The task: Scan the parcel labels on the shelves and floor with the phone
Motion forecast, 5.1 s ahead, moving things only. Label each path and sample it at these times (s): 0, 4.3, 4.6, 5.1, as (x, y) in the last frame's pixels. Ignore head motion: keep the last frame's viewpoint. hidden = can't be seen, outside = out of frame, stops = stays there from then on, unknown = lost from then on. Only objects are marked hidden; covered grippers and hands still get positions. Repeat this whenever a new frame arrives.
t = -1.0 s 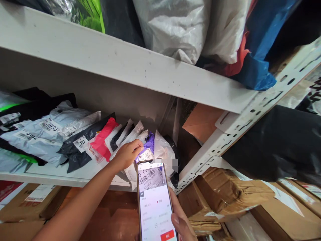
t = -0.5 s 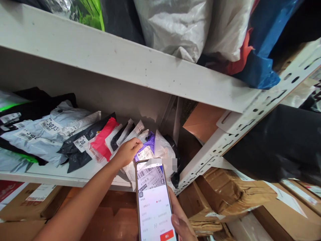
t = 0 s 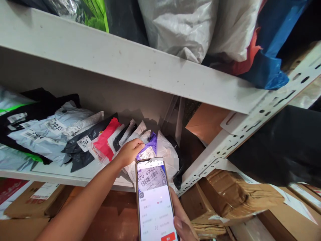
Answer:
smartphone: (155, 201) hidden (188, 178) (192, 178)
small purple mailer bag with white label: (148, 148) (182, 143) stops
white plastic mailer bag: (167, 154) hidden (178, 145) (179, 149)

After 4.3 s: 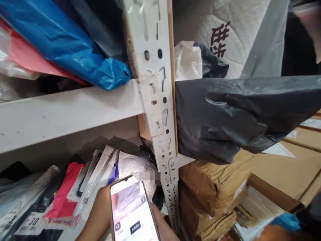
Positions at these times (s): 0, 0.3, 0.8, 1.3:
smartphone: hidden (139, 214) (147, 209) (148, 208)
white plastic mailer bag: hidden (131, 168) (126, 176) (126, 177)

